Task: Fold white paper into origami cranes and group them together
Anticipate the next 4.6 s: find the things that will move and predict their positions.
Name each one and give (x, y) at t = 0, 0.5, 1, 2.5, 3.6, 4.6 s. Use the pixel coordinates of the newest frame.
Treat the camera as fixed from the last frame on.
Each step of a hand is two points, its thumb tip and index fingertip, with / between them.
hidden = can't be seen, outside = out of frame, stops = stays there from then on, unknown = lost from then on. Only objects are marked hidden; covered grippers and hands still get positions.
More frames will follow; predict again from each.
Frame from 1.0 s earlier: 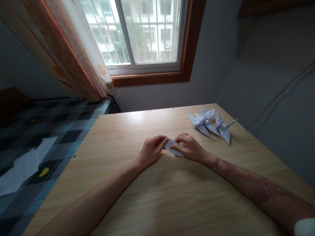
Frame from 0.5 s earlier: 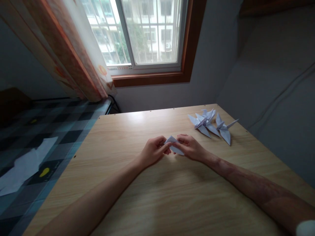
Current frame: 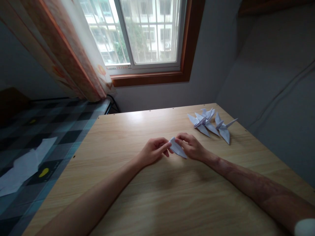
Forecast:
folded white paper: (177, 147) (178, 146) (175, 146) (174, 140) (168, 136) (173, 142)
left hand: (173, 145)/(172, 150) (173, 144)/(173, 149) (173, 145)/(171, 147) (169, 139)/(168, 143) (168, 138)/(168, 141) (172, 146)/(169, 141)
right hand: (175, 140)/(177, 146) (173, 142)/(175, 143) (173, 145)/(176, 142) (176, 140)/(178, 143) (173, 145)/(173, 147) (173, 144)/(175, 137)

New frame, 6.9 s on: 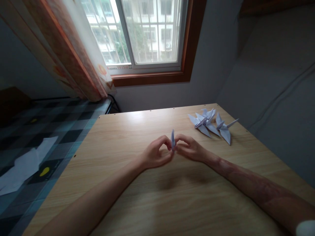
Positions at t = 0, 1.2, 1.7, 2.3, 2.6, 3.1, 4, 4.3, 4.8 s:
folded white paper: (173, 140) (171, 138) (171, 139) (171, 139) (171, 140) (173, 143) (174, 146) (172, 149) (175, 144)
left hand: (173, 153)/(171, 150) (170, 143)/(170, 143) (171, 144)/(171, 143) (165, 141)/(168, 140) (167, 143)/(172, 133) (169, 146)/(176, 135) (171, 145)/(175, 139) (172, 144)/(173, 139) (173, 145)/(174, 148)
right hand: (174, 149)/(174, 148) (175, 142)/(172, 142) (175, 142)/(174, 144) (175, 141)/(174, 141) (174, 142)/(174, 141) (174, 141)/(176, 144) (175, 142)/(180, 139) (174, 144)/(175, 141) (178, 136)/(181, 138)

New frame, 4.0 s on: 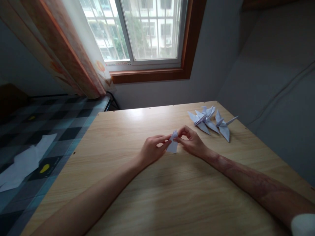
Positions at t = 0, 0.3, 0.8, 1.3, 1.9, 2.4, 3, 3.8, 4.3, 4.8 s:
left hand: (171, 143)/(174, 136) (172, 141)/(172, 136) (172, 142)/(173, 145) (174, 146)/(171, 147) (174, 146)/(173, 143) (173, 142)/(171, 145) (171, 138)/(170, 145) (172, 142)/(172, 145) (172, 142)/(170, 140) (174, 148)/(173, 145)
right hand: (174, 139)/(179, 137) (173, 141)/(175, 138) (178, 133)/(180, 136) (178, 132)/(181, 135) (178, 132)/(181, 135) (178, 132)/(181, 126) (178, 133)/(181, 128) (179, 135)/(175, 133) (173, 144)/(175, 143) (173, 152)/(175, 145)

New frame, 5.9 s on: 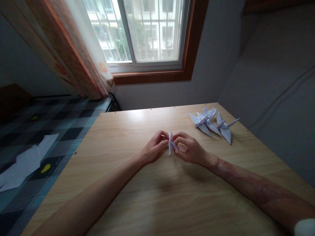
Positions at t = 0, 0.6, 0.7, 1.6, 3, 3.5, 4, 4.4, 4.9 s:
folded white paper: (170, 144) (170, 144) (170, 147) (172, 144) (177, 146) (173, 147) (171, 145) (173, 135) (172, 140)
right hand: (175, 149)/(176, 150) (176, 148)/(173, 146) (176, 145)/(174, 143) (175, 140)/(175, 140) (178, 138)/(178, 135) (176, 142)/(177, 137) (174, 145)/(170, 139) (176, 138)/(180, 148) (175, 141)/(176, 127)

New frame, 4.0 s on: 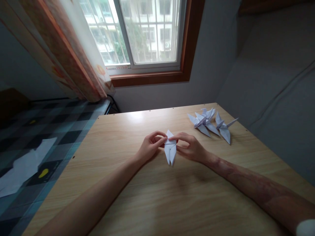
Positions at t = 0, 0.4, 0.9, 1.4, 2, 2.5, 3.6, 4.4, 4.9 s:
folded white paper: (170, 147) (172, 137) (171, 141) stops
left hand: (169, 139)/(166, 139) (173, 144)/(171, 146) (173, 143)/(173, 146) (173, 143)/(172, 146) (174, 146)/(176, 144) (171, 142)/(175, 141) (171, 142)/(176, 143) (172, 143)/(174, 143) (173, 144)/(174, 145)
right hand: (173, 147)/(169, 141) (175, 140)/(179, 150) (174, 142)/(175, 129) (174, 142)/(174, 130) (172, 144)/(172, 145) (174, 145)/(166, 140) (175, 147)/(168, 146) (172, 145)/(172, 142) (172, 145)/(173, 144)

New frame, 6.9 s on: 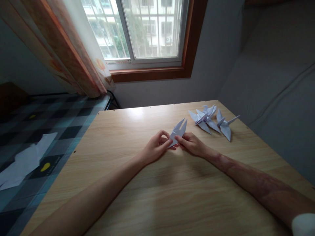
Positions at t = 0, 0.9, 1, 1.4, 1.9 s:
folded white paper: (177, 134) (174, 141) (174, 141) (172, 140) (171, 144)
left hand: (174, 141)/(169, 140) (175, 141)/(172, 146) stops
right hand: (176, 137)/(182, 147) (174, 143)/(181, 152) (174, 143)/(182, 152) (179, 135)/(178, 141) (179, 137)/(177, 131)

